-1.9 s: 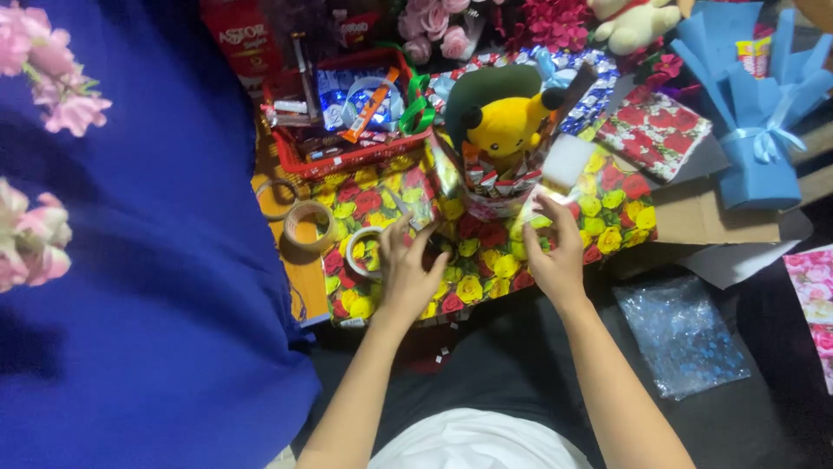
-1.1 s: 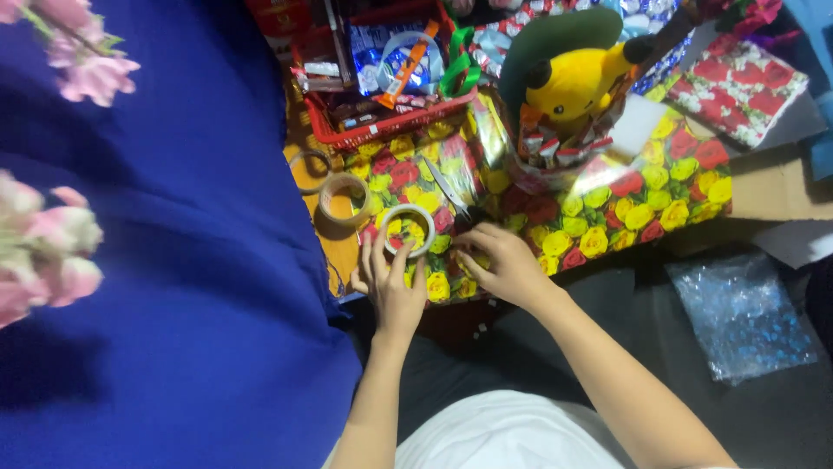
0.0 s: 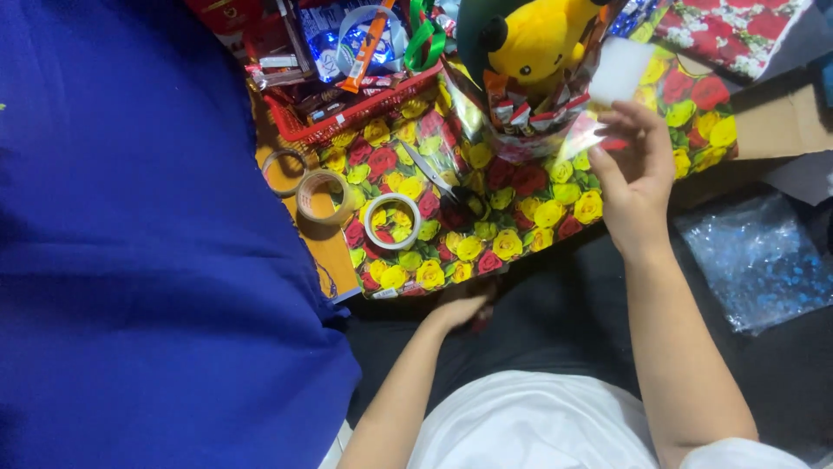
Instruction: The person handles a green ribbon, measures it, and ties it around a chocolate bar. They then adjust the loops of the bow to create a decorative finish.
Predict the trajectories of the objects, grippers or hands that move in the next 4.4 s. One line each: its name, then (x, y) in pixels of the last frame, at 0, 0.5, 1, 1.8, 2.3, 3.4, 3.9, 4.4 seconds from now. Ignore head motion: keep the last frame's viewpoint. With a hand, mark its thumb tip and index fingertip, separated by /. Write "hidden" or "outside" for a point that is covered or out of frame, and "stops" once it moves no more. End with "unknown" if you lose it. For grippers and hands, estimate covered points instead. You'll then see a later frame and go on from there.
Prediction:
Pikachu plush snack bouquet: (540, 72) (544, 73) (570, 65) (468, 194) (490, 205) (489, 222) (488, 230) (493, 227)
left hand: (501, 285)/(491, 304) (503, 284)/(486, 294) (509, 332)/(515, 313) (432, 254)/(418, 213) (429, 242)/(409, 204) (440, 250)/(414, 233) (440, 272)/(441, 222) (447, 269)/(436, 245)
right hand: (591, 139)/(614, 102) (506, 153)/(610, 57) (526, 170)/(585, 82) (474, 289)/(520, 198) (488, 294)/(519, 209) (489, 306)/(515, 221) (488, 303)/(514, 215) (491, 306)/(518, 212)

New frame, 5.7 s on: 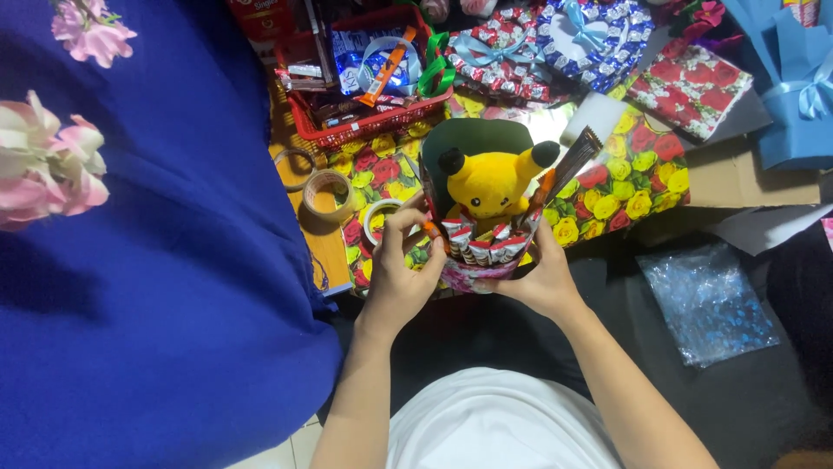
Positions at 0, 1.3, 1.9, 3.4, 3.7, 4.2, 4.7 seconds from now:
Pikachu plush snack bouquet: (487, 211) (499, 214) (499, 214) (500, 214) (516, 134) (478, 83) (421, 112)
black-handled scissors: hidden hidden hidden (441, 180) (441, 180) (450, 210) (444, 223)
left hand: (443, 244)/(427, 223) (453, 244)/(455, 241) (453, 251)/(457, 251) (448, 264)/(459, 238) (429, 235)/(415, 216) (453, 250)/(464, 220) (449, 280)/(455, 269)
right hand: (473, 289)/(506, 211) (510, 298)/(515, 221) (509, 297)/(518, 226) (507, 299)/(511, 219) (502, 223)/(535, 163) (457, 171)/(504, 95) (421, 183)/(453, 107)

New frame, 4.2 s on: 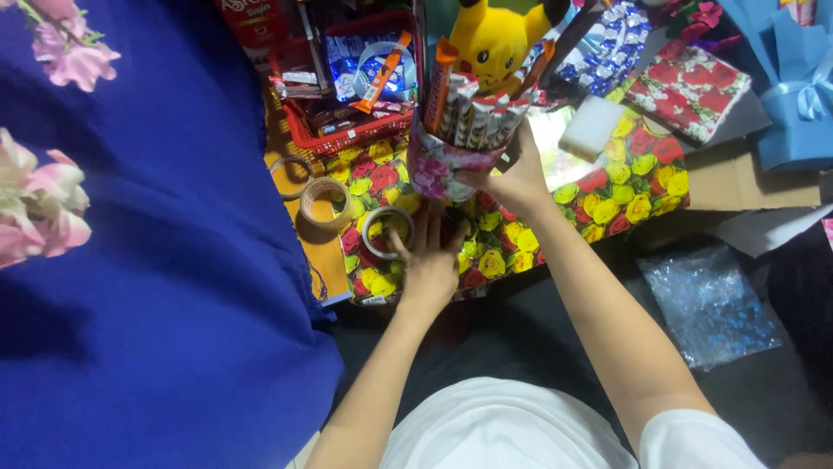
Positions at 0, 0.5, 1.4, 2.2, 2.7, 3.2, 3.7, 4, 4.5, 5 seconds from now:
Pikachu plush snack bouquet: (476, 89) (418, 119) (400, 132) (400, 132) (400, 132) (400, 132) (400, 132) (400, 132) (406, 131) (398, 153)
white tape roll: (388, 232) (388, 232) (388, 232) (390, 236) (432, 235) (449, 237) (456, 230) (502, 178) (529, 158) (529, 158)
black-handled scissors: (450, 221) (446, 233) (440, 240) (463, 248) (528, 185) (511, 161) stops
left hand: (453, 257)/(464, 227) (450, 287)/(456, 277) (426, 291)/(438, 274) (382, 264)/(385, 261) (422, 236)/(421, 260) (445, 252)/(446, 260) (466, 253)/(461, 254) (468, 230)/(448, 203) (442, 174)/(380, 161) (361, 163)/(371, 181)
right hand: (456, 179)/(503, 100) (420, 191)/(451, 114) (438, 197)/(458, 151) (464, 300)/(451, 248) (550, 220)/(522, 186) (483, 236)/(471, 216) (476, 240)/(487, 201) (499, 201)/(516, 152) (488, 126)/(486, 113) (433, 87)/(419, 68)

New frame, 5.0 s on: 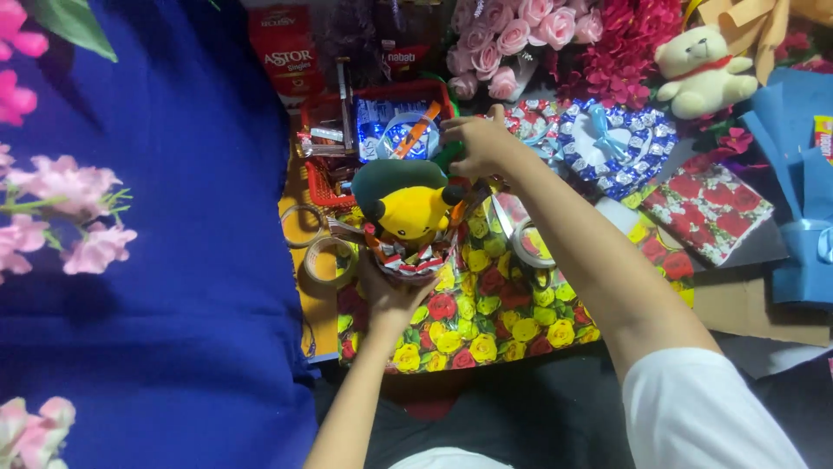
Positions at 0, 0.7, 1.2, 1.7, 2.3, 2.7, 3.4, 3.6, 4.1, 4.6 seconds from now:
Pikachu plush snack bouquet: (406, 228) (410, 228) (409, 226) (404, 233) (406, 251) (405, 248) (403, 221) stops
green ribbon: (452, 151) (501, 54) (590, 129) (487, 272) stops
light blue ribbon: (410, 135) (410, 135) (410, 135) (410, 135) (399, 139) (424, 130) (546, 164) (600, 207) (574, 347) (547, 321)
orange snack stick: (416, 132) (416, 132) (416, 132) (416, 132) (416, 132) (406, 149) (453, 137) stops
left hand: (366, 243)/(375, 250) (428, 280)/(378, 240) (438, 274)/(369, 238) (428, 251)/(396, 237) (436, 287)/(381, 269) (415, 259)/(380, 255) (446, 298)/(418, 282) (464, 300)/(456, 286) (521, 305)/(529, 278) (542, 342)/(551, 337)
right hand: (451, 168)/(441, 145) (507, 43)/(505, 43) (612, 63)/(576, 81) (478, 174)/(482, 154) (409, 165)/(406, 147) (426, 124)/(423, 115) (664, 164)/(659, 165) (674, 211)/(667, 209) (684, 291)/(674, 284) (633, 254)/(630, 248)

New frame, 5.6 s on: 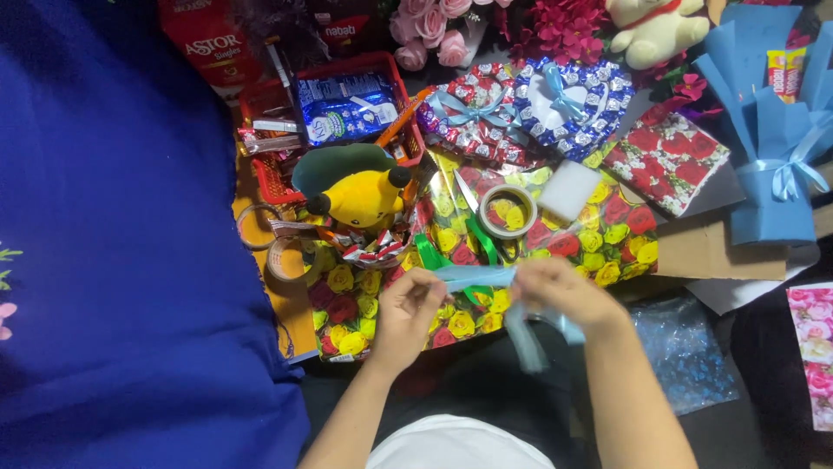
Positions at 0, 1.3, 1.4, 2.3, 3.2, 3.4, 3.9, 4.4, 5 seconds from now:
green ribbon: (456, 254) (434, 267) (433, 285) (497, 333) (439, 278) (433, 275) (434, 278) (478, 281) (483, 292)
light blue ribbon: (484, 278) (360, 117) (360, 117) (360, 117) (360, 117) (360, 117) (355, 39) (442, 187) (599, 449)
left hand: (447, 287)/(450, 286) (436, 285)/(443, 299) (437, 287)/(445, 289) (298, 336)/(308, 359) (359, 338)/(365, 336) (351, 346)/(356, 332) (363, 337)/(364, 334) (382, 334)/(364, 333) (374, 339)/(388, 340)
right hand: (519, 277)/(507, 298) (461, 252)/(443, 235) (456, 295)/(444, 282) (709, 304)/(696, 335) (416, 96)/(396, 83) (374, 120)/(353, 82) (369, 45)/(372, 52) unknown

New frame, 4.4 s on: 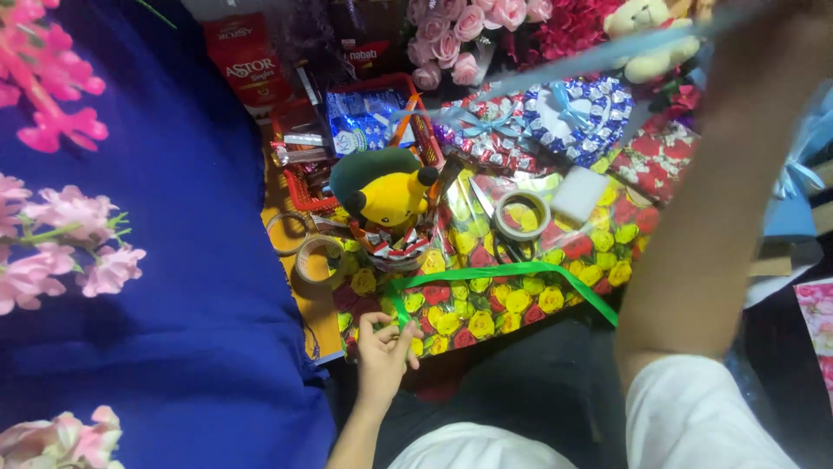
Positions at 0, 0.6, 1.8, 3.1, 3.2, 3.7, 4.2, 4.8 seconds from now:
green ribbon: (501, 270) (508, 277) (369, 409) (407, 433) (409, 423) (463, 381) (507, 352) (469, 366)
light blue ribbon: (472, 174) (633, 403) (478, 379) (497, 393) (511, 384) (498, 374) (462, 367) (471, 362)
left hand: (411, 323)/(393, 323) (404, 327)/(417, 328) (356, 375)/(367, 412) (378, 426)/(354, 453) (373, 418)/(352, 444) (350, 410)/(333, 435) (412, 379)/(422, 393) (457, 362)/(462, 361)

